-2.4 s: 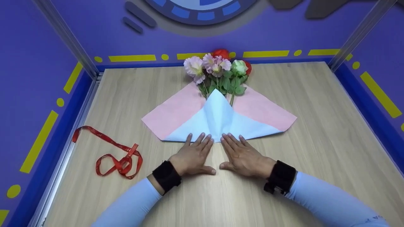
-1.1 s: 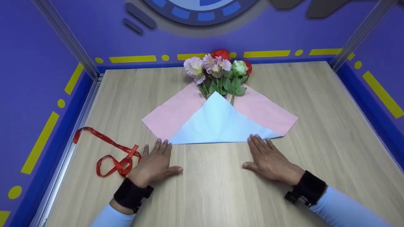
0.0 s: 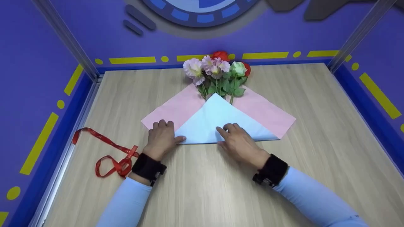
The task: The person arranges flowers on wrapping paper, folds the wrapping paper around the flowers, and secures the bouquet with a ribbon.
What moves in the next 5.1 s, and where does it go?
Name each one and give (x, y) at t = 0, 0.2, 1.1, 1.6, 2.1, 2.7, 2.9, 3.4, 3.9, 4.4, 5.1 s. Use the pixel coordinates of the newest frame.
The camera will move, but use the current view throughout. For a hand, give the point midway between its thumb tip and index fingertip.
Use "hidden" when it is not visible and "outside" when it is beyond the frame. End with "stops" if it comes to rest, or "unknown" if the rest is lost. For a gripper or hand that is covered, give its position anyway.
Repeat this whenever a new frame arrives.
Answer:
pink and blue wrapping paper: (217, 119) (217, 119) (217, 120) (218, 119) (217, 119) (218, 119) (218, 119) (219, 119) (220, 119) (219, 118) (230, 116)
left hand: (180, 137) (177, 136) (156, 123) (155, 123) (158, 116) (174, 133) (176, 136) (193, 140) (197, 144) (202, 142) (216, 134)

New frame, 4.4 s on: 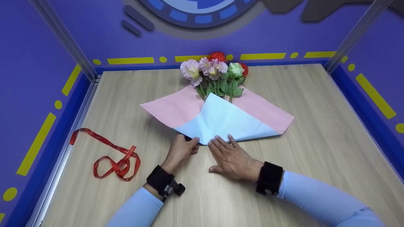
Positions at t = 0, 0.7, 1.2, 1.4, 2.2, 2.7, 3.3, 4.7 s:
pink and blue wrapping paper: (217, 118) (227, 117) (229, 112) (230, 112) (232, 113) stops
left hand: (200, 142) (214, 134) (223, 134) (226, 135) (226, 135) (226, 137) (220, 146) (216, 157)
right hand: (212, 158) (212, 157) (213, 160) (214, 162) (217, 162) (231, 147) (230, 150) (221, 157)

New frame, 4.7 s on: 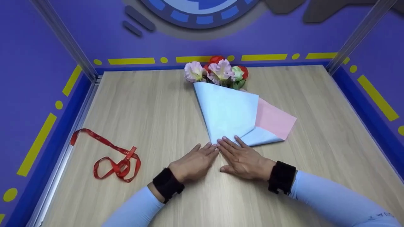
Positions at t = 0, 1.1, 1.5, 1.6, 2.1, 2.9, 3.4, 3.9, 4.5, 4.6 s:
left hand: (217, 158) (214, 151) (212, 144) (212, 145) (210, 145) (211, 139) (210, 131) (208, 126) (206, 122) (206, 122)

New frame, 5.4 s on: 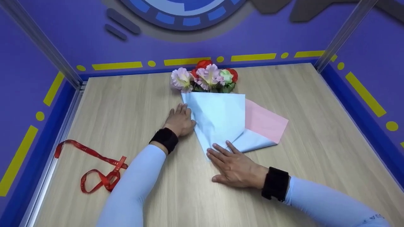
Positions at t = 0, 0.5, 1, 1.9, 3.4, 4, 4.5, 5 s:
left hand: (194, 117) (192, 111) (189, 105) (205, 156) (188, 120) (184, 108) (180, 108) (211, 159)

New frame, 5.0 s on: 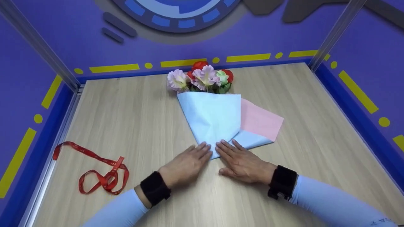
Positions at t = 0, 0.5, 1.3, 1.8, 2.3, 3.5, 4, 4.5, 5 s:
left hand: (208, 158) (213, 163) (212, 163) (213, 164) (213, 163) (220, 149) stops
right hand: (221, 161) (221, 163) (245, 142) (225, 170) (270, 148) (279, 126) (276, 126) (275, 118) (279, 108)

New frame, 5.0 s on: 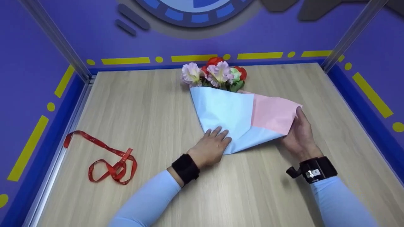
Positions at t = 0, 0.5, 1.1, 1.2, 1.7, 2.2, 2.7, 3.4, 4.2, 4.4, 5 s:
pink and blue wrapping paper: (235, 116) (233, 116) (228, 116) (228, 114) (229, 115) (228, 114) (222, 113) (213, 111) (204, 116) stops
bunch of artificial flowers: (214, 76) (214, 76) (214, 76) (214, 76) (214, 76) (214, 76) (214, 76) (210, 74) (203, 76) stops
right hand: (291, 107) (261, 127) (251, 127) (251, 125) (244, 128) (244, 129) (237, 126) (218, 130) (211, 140) (210, 140) (223, 150)

